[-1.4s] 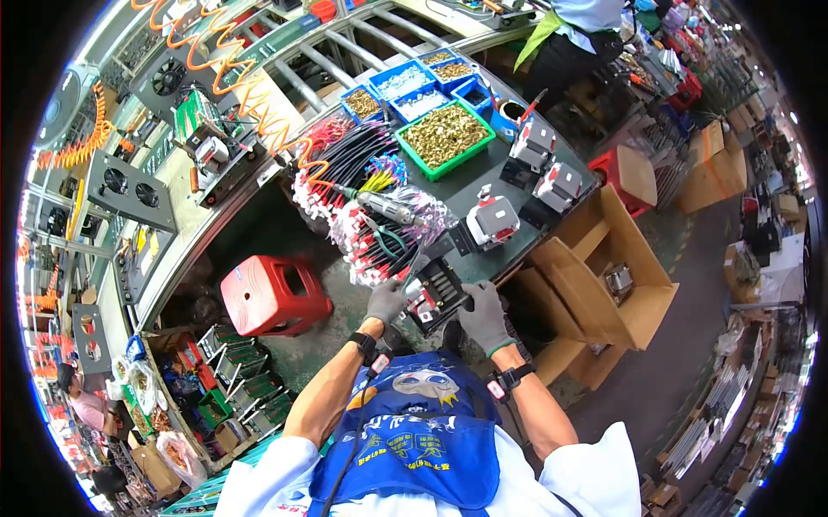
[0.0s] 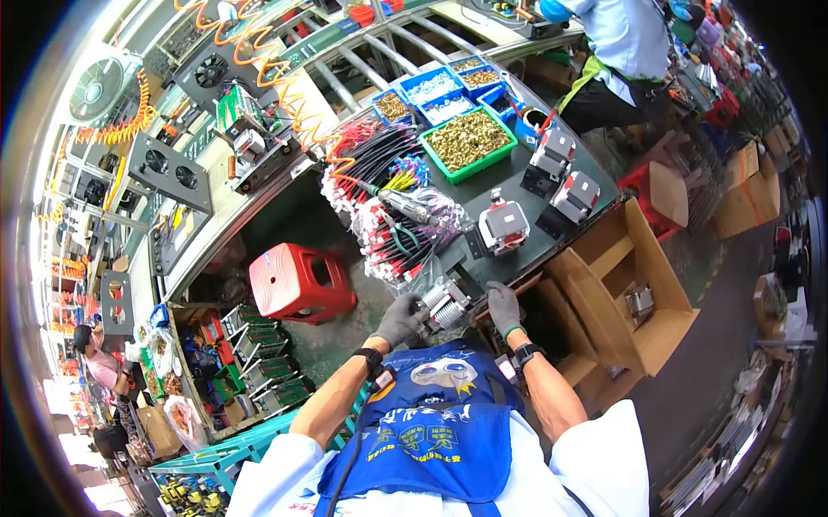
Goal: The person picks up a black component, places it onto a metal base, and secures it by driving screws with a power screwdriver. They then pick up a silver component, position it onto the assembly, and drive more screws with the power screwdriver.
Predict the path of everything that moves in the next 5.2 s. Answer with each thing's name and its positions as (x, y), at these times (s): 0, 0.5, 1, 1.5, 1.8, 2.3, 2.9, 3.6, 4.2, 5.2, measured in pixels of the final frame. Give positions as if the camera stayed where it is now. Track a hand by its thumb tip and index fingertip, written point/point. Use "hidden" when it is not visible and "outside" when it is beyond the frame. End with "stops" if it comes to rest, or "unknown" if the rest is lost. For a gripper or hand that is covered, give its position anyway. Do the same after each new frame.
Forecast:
silver transformer with black bracket: (445, 302) (444, 304) (440, 304) (441, 303) (433, 293) (447, 283) (442, 274) (432, 290) (435, 285) (429, 284)
red-handled brush: (547, 121) (547, 121) (547, 121) (547, 121) (547, 121) (547, 121) (547, 121) (543, 121) (573, 81) (543, 112)
left hand: (422, 308)/(418, 296) (420, 301)/(425, 304) (422, 308)/(425, 305) (421, 301)/(425, 301) (413, 289)/(412, 294) (428, 274)/(421, 284) (419, 277)/(415, 278) (404, 302)/(408, 305) (418, 293)/(409, 291) (420, 291)/(410, 289)
right hand: (493, 290)/(490, 285) (496, 294)/(495, 285) (497, 293)/(494, 284) (495, 289)/(494, 284) (482, 287)/(483, 290) (488, 277)/(489, 280) (517, 253)/(516, 255) (542, 133)/(539, 131) (576, 83)/(584, 79) (544, 112)/(543, 110)

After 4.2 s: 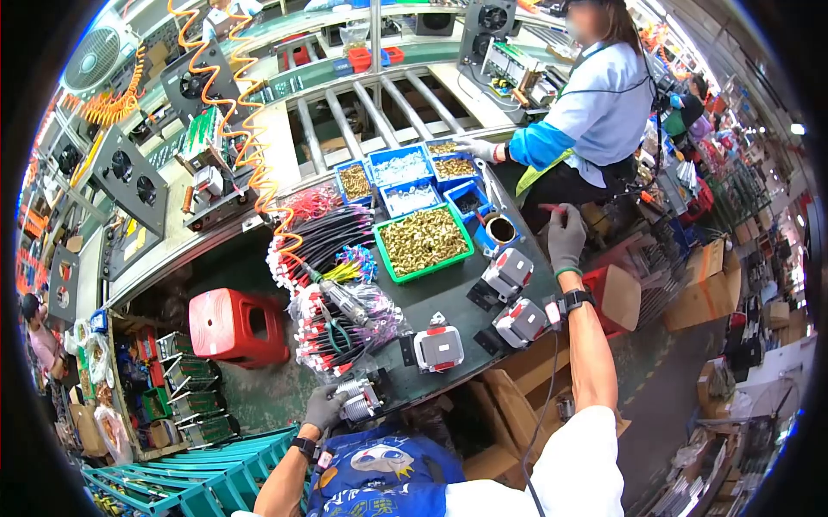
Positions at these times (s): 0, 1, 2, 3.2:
silver transformer with black bracket: (360, 398) (354, 398) (335, 410) (335, 410)
red-handled brush: (550, 208) (510, 227) (351, 458) (349, 457)
left hand: (344, 395)/(337, 387) (346, 394)/(337, 387) (301, 410)/(309, 413) (297, 416)/(305, 419)
right hand: (552, 213)/(562, 208) (509, 229)/(509, 226) (341, 452)/(335, 443) (340, 452)/(335, 444)

